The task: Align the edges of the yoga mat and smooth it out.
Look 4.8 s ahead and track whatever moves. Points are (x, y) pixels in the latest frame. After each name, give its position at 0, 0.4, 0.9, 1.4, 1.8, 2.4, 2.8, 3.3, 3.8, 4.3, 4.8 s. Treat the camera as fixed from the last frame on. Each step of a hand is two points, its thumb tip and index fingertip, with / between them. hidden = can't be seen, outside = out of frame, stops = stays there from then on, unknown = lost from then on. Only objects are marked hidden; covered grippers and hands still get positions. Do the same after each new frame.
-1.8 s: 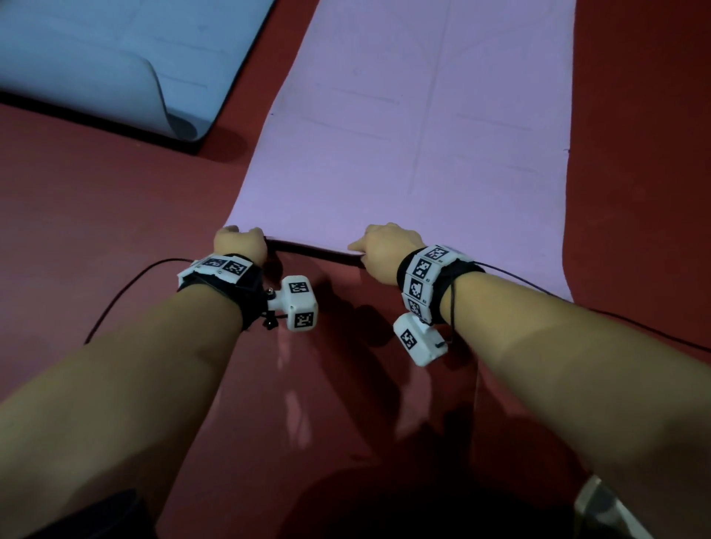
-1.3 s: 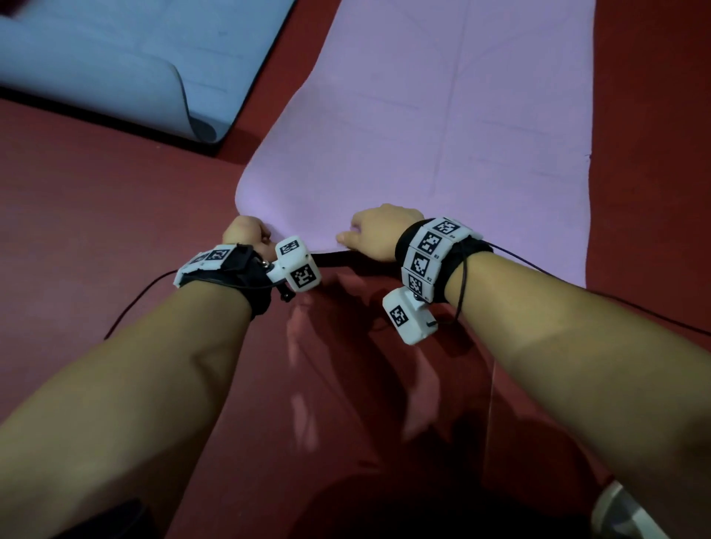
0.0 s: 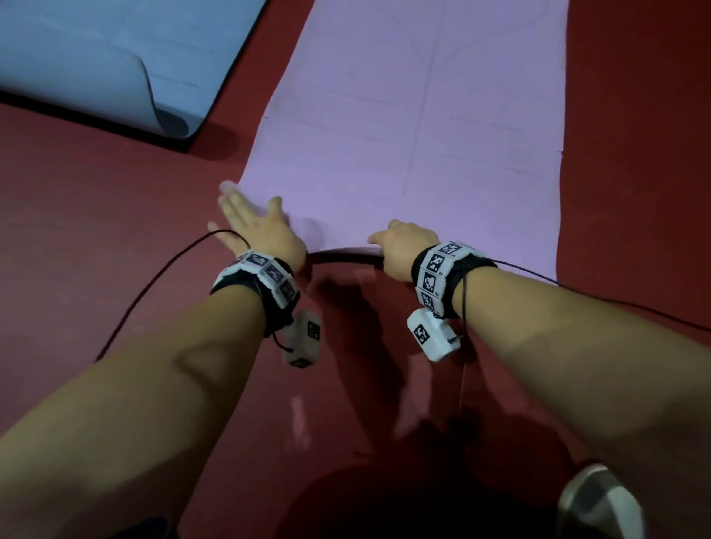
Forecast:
light purple yoga mat: (417, 128) (422, 128) (420, 130) (425, 131) (419, 142) (417, 145) (418, 136) (415, 134) (418, 135) (421, 132) (425, 131)
left hand: (288, 237)/(277, 205) (345, 233)/(354, 230) (338, 246)/(350, 242) (344, 210)/(355, 202) (347, 220)/(351, 208) (344, 226)/(347, 213) (337, 227)/(338, 223) (307, 227)/(306, 219) (330, 235)/(315, 226) (402, 246)/(397, 239) (392, 225)/(397, 218)
right hand: (395, 257)/(370, 240) (401, 239)/(381, 225) (417, 258)/(395, 251) (430, 221)/(416, 207) (402, 233)/(403, 207) (398, 213)/(400, 220) (393, 221)/(400, 217) (393, 219)/(405, 220) (389, 223)/(400, 226) (471, 273)/(462, 253) (487, 242)/(471, 226)

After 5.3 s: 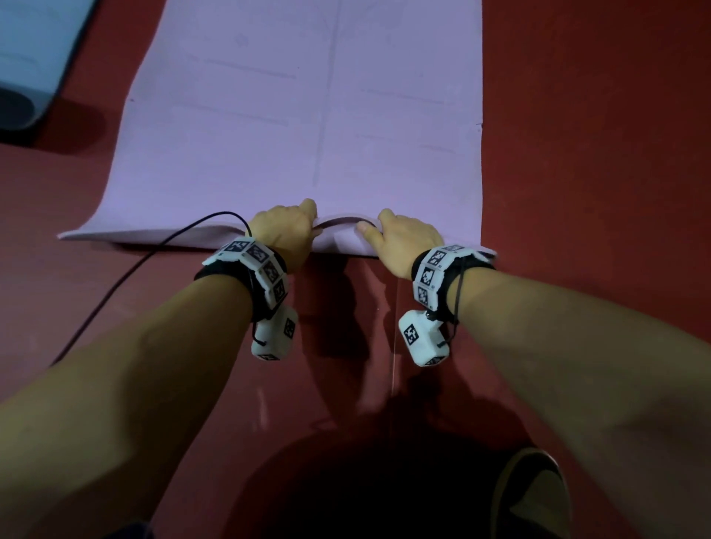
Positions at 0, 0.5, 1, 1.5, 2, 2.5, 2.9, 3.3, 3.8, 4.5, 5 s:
light purple yoga mat: (313, 122) (308, 132) (313, 125) (343, 75) stops
left hand: (313, 227)/(304, 219) (277, 274)/(258, 267) (235, 281)/(220, 266) outside unknown
right hand: (363, 222)/(388, 231) (325, 303)/(344, 285) (325, 294)/(340, 286) outside unknown

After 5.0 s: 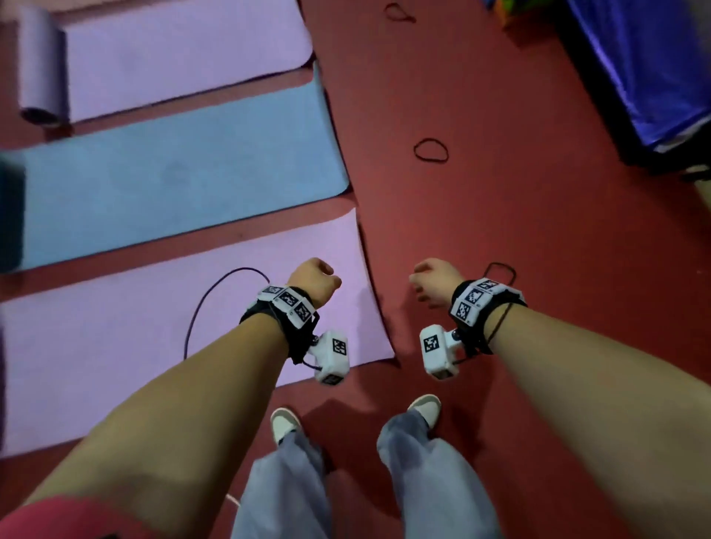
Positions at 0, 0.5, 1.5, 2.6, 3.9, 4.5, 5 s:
light purple yoga mat: (133, 333) (133, 333) (133, 333) (343, 304) (343, 300) stops
left hand: (336, 280)/(330, 273) (346, 316)/(341, 312) (413, 357)/(409, 356) (396, 349)/(396, 352) (377, 344)/(366, 355) (397, 324)/(392, 328) (397, 312)/(395, 320)
right hand: (410, 278)/(411, 272) (397, 296)/(396, 291) (411, 306)/(400, 305) (387, 321)/(381, 321) (378, 331)/(371, 328) (386, 301)/(381, 300) (390, 294)/(384, 289)

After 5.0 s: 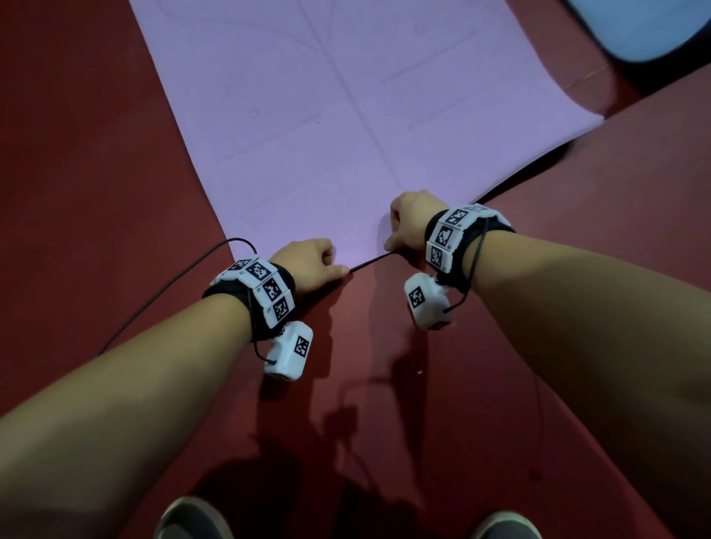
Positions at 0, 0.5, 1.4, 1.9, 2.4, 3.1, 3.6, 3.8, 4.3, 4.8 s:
light purple yoga mat: (350, 111) (359, 98) (364, 85) (362, 49) (340, 29) (338, 50) (347, 64) (347, 63) (344, 56) (345, 80)
left hand: (346, 270)/(326, 268) (367, 241)/(363, 246) (435, 217)/(437, 196) (431, 179)/(457, 146) (426, 166)/(449, 128) (395, 210)/(412, 171) (369, 198)/(377, 178) (367, 182)/(374, 169) (344, 156)/(356, 144) (348, 173)/(357, 161)
right hand: (389, 247)/(398, 230) (491, 177)/(481, 169) (523, 164)/(545, 149) (536, 143)/(562, 135) (509, 97)/(510, 110) (519, 110)/(527, 126) (441, 176)/(440, 165) (428, 178)/(426, 160) (446, 128)/(424, 120) (433, 151)/(422, 143)

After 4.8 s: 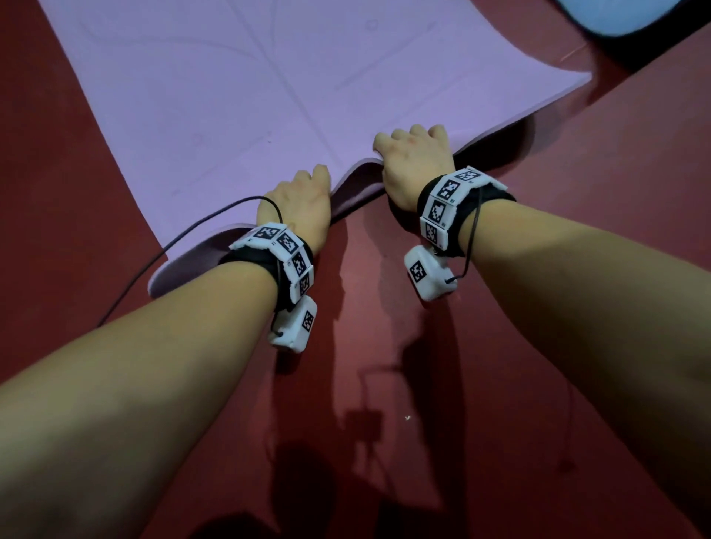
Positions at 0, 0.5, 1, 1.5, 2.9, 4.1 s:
light purple yoga mat: (289, 94) (289, 91) (279, 105) (260, 108) hidden hidden
left hand: (305, 200)/(314, 184) (306, 235)/(307, 223) (242, 276)/(260, 246) (269, 282)/(265, 266) unknown
right hand: (398, 164)/(386, 155) (410, 179)/(394, 165) (382, 228)/(384, 192) (334, 251)/(329, 220) unknown

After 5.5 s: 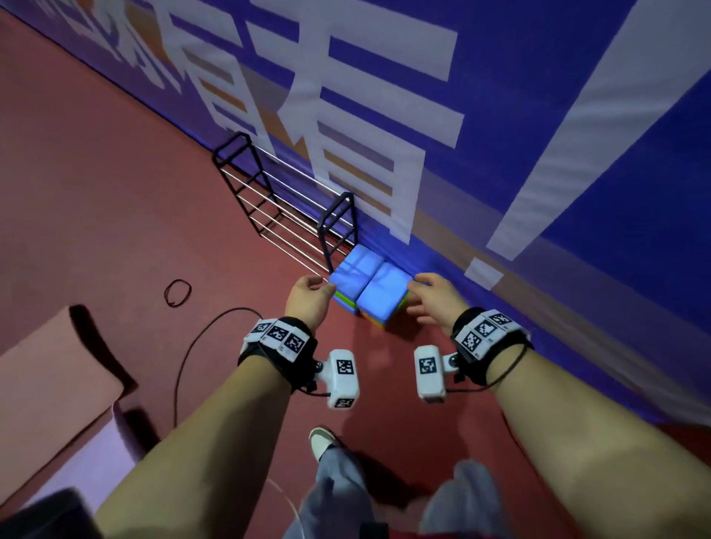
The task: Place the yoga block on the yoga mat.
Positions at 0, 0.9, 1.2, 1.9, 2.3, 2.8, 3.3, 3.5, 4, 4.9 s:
blue foam yoga block: (357, 270) (357, 270) (357, 270) (355, 270) (310, 289) (198, 300) (72, 313) (42, 322) (43, 341) (113, 350)
blue foam yoga block: (384, 291) (384, 291) (384, 291) (389, 291) (353, 304) (251, 301) (139, 295) (112, 300) (98, 306) (120, 312)
left hand: (332, 281)/(324, 278) (335, 289)/(327, 289) (334, 285)/(322, 282) (340, 277)/(330, 280) (299, 285)/(297, 290) (184, 302)/(185, 311) (58, 325)/(60, 328) (29, 334)/(38, 340) (39, 353)/(36, 359) (105, 352)/(100, 360)
right hand: (407, 281)/(411, 276) (380, 297)/(384, 297) (377, 307)/(382, 309) (386, 299)/(393, 311) (359, 301)/(358, 308) (253, 293)/(254, 302) (133, 285)/(139, 293) (106, 290)/(115, 298) (91, 298)/(105, 304) (123, 316)/(129, 314)

